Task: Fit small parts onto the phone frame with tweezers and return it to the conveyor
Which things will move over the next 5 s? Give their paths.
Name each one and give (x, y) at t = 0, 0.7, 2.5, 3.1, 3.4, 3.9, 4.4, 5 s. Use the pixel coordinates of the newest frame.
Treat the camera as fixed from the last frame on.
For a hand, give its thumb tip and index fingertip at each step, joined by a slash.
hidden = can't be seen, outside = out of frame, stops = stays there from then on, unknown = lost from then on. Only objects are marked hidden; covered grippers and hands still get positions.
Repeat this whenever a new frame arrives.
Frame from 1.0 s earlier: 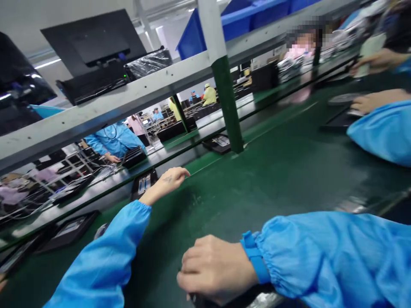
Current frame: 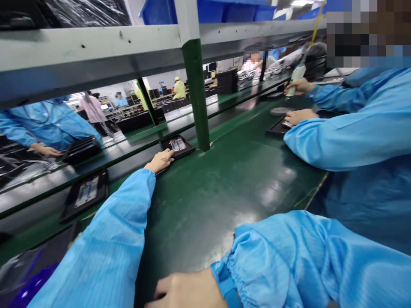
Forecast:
black foam phone tray: (177, 149) outside stops
silver phone frame with blue strips: (177, 145) (128, 296) outside stops
black tweezers: hidden (144, 193) hidden (132, 217) (135, 225) (135, 225) (134, 225) (135, 215)
tiny purple-backed part: hidden hidden hidden (106, 258) (112, 252) (111, 251) (107, 252) (116, 247)
left hand: (175, 161)/(173, 157) outside (14, 298)/(14, 304) (103, 251)/(115, 252) (108, 245)/(118, 250) (109, 243)/(117, 254) (106, 242)/(114, 255) (107, 236)/(124, 245)

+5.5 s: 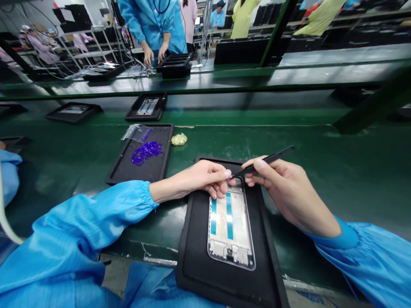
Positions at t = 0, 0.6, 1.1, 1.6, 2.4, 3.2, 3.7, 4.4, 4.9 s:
black tweezers: (263, 162) (266, 162) (262, 163) (263, 163) (261, 163) (264, 162) (260, 194) (272, 177) (280, 171)
tiny purple-backed part: (231, 177) (230, 177) (229, 176) (229, 174) (230, 177) (232, 178) (233, 213) (245, 196) (244, 188)
left hand: (241, 171)/(232, 184) (243, 170)/(227, 185) (244, 170)/(223, 185) (236, 169)/(236, 180) (245, 172)/(227, 184) (238, 176)/(227, 186) (234, 176)/(226, 186) (236, 199)/(237, 199) (234, 184)/(238, 184)
right hand: (252, 159)/(244, 166) (254, 161)/(245, 165) (252, 160)/(243, 164) (256, 158)/(245, 162) (253, 159)/(243, 165) (253, 161)/(245, 168) (245, 200)/(238, 203) (258, 177)/(251, 185) (268, 168)/(256, 175)

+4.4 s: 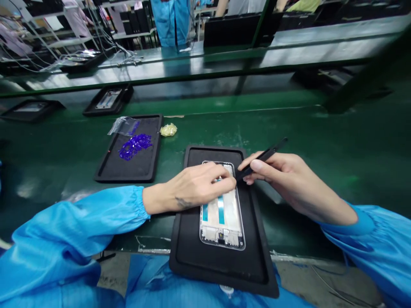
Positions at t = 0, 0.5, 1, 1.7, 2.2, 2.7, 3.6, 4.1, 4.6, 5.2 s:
black tweezers: (261, 160) (268, 153) (266, 153) (260, 154) (257, 142) (240, 145) (236, 150) stops
tiny purple-backed part: (235, 181) (233, 174) (221, 164) (219, 165) (217, 163) (215, 161) (208, 164) (208, 165) (208, 164) hidden
left hand: (227, 185)/(228, 185) (224, 171)/(229, 170) (225, 165)/(223, 161) (223, 164)/(224, 161) (219, 246)/(212, 231) (207, 243)/(204, 241) (214, 256)/(228, 241) (217, 260)/(231, 244) stops
right hand: (247, 161)/(241, 169) (256, 151)/(246, 159) (245, 152)/(238, 155) (240, 153)/(234, 156) (245, 138)/(238, 147) (225, 148)/(223, 153) (219, 152)/(217, 158) (218, 156)/(214, 160) (221, 155)/(218, 159) (221, 156)/(216, 158)

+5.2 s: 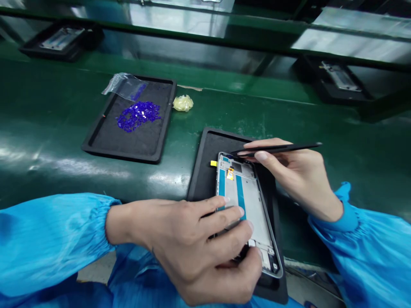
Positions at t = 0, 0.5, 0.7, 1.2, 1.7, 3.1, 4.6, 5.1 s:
silver phone frame with blue strips: (245, 210) (245, 211) (245, 211) (247, 212) (248, 211) (248, 212) (249, 213) (257, 195)
black tweezers: (276, 149) (276, 156) (277, 154) (278, 158) (276, 156) (273, 165) (271, 166) (308, 141)
left hand: (234, 267)/(253, 254) (234, 262)/(253, 252) (235, 260)/(254, 251) (240, 253)/(250, 244) (242, 258)/(253, 246) (244, 256)/(255, 248) (244, 266)/(252, 251) (233, 222)/(242, 213)
right hand: (253, 149)/(243, 150) (252, 155)/(243, 149) (254, 154)/(245, 147) (252, 158)/(245, 149) (250, 156)/(242, 154) (250, 164)/(242, 158) (249, 164)/(243, 157) (278, 138)/(265, 139)

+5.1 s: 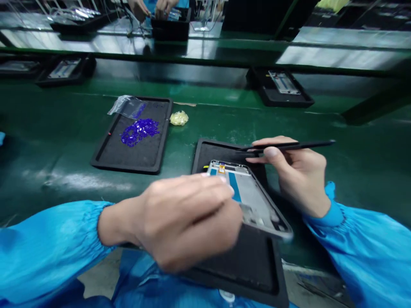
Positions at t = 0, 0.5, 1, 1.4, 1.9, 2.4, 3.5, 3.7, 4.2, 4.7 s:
silver phone frame with blue strips: (243, 197) (211, 145) (222, 160) (216, 157) (231, 206) stops
black tweezers: (286, 147) (314, 139) (304, 143) (268, 166) (320, 136) (260, 168) (266, 172) (265, 172) (266, 161) (270, 151)
left hand: (220, 221)/(231, 214) (185, 120)/(182, 130) (194, 158)/(203, 153) (192, 162)/(202, 155) (222, 255)/(227, 244) (223, 196)/(224, 187) (218, 183)/(217, 187) (218, 183)/(216, 188) (223, 188)/(218, 192) (219, 243)/(212, 237)
right hand: (261, 146)/(251, 147) (291, 135)/(277, 135) (282, 143)/(268, 144) (251, 170)/(242, 170) (298, 133)/(285, 142) (248, 168)/(237, 171) (246, 174)/(234, 174) (244, 174)/(233, 175) (255, 156)/(242, 164) (260, 146)/(249, 154)

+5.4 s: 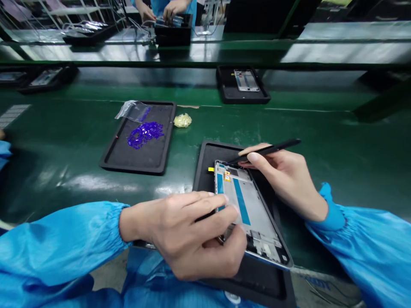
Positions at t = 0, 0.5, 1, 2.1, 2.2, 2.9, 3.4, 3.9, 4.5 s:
black foam phone tray: (241, 218) (241, 218) (241, 218) (241, 218) (241, 218) (241, 218) (244, 228) (246, 178) (280, 88)
silver phone frame with blue strips: (246, 210) (246, 213) (247, 214) (246, 213) (245, 213) (241, 216) (238, 213) (261, 180) (287, 82)
black tweezers: (263, 152) (260, 157) (264, 155) (260, 158) (259, 159) (261, 158) (293, 140) (381, 271) (319, 273)
left hand: (222, 235)/(238, 243) (224, 235)/(242, 242) (222, 233)/(241, 234) (227, 239)/(238, 233) (226, 238)/(238, 230) (228, 261)/(234, 245) (220, 285)/(214, 249) (209, 212)/(199, 201) (259, 110)/(262, 100)
right hand: (246, 152)/(240, 157) (244, 158)/(235, 161) (247, 155)/(237, 160) (244, 159)/(235, 164) (244, 159)/(234, 162) (245, 159)/(236, 161) (276, 137)/(262, 139) (330, 244)/(327, 234) (320, 280)/(281, 246)

